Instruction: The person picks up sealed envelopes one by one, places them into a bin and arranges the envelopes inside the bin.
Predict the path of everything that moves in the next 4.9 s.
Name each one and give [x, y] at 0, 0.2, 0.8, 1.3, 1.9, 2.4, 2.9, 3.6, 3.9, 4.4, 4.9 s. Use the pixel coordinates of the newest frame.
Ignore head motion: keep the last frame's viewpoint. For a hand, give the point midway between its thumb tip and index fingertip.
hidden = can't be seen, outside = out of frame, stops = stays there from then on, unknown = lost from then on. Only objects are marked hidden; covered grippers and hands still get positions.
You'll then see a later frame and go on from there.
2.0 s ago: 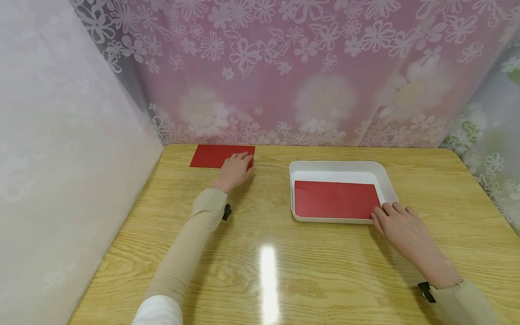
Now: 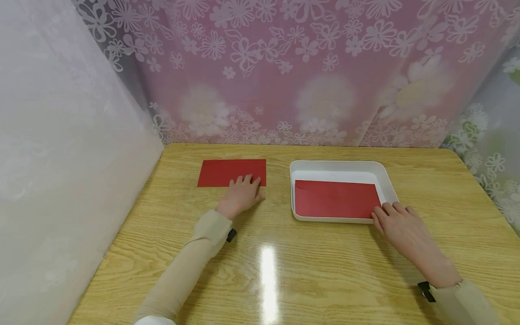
red envelope: [232, 172] [233, 175] [235, 182] [239, 189] [241, 195] [241, 196] [242, 196] [241, 196] [240, 197] [240, 196] [239, 185]
left hand: [268, 187] [269, 189] [272, 197] [276, 204] [279, 211] [277, 204] [243, 187] [234, 191] [232, 192] [234, 192] [231, 172]

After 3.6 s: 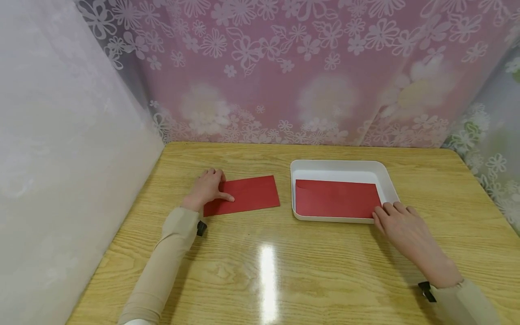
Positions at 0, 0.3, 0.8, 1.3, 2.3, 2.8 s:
red envelope: [241, 195] [241, 196] [241, 195] [239, 184] [287, 157] [338, 162]
left hand: [234, 191] [233, 191] [235, 191] [231, 171] [272, 146] [319, 150]

